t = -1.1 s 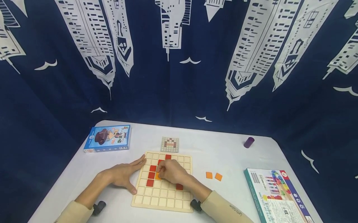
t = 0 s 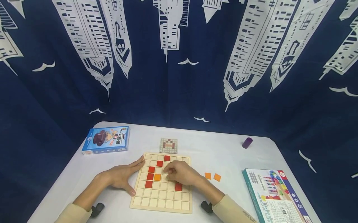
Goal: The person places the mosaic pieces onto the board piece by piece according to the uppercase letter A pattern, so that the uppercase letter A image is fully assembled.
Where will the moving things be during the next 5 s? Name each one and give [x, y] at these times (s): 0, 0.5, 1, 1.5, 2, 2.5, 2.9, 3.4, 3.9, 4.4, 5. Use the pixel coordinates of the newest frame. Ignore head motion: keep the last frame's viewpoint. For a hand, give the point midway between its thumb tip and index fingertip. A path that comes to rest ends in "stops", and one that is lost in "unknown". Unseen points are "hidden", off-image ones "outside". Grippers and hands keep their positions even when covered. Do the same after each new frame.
orange square mosaic tile: [208, 176] [208, 176] [208, 175] [207, 175] [199, 175] [179, 175] [167, 178] stops
right hand: [169, 175] [207, 172] [211, 176] [211, 176] [203, 175] [184, 175] [172, 176] [169, 178] [168, 178] [168, 178] [177, 177]

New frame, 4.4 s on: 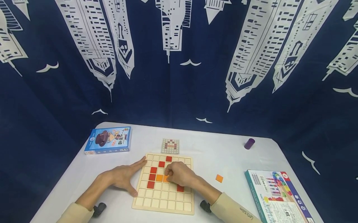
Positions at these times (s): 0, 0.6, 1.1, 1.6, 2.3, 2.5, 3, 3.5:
orange square mosaic tile: [219, 178] [219, 178] [219, 178] [219, 178] [214, 177] [207, 177] [183, 176] [173, 179]
right hand: [170, 178] [179, 178] [213, 177] [223, 179] [217, 177] [210, 176] [188, 174] [179, 177]

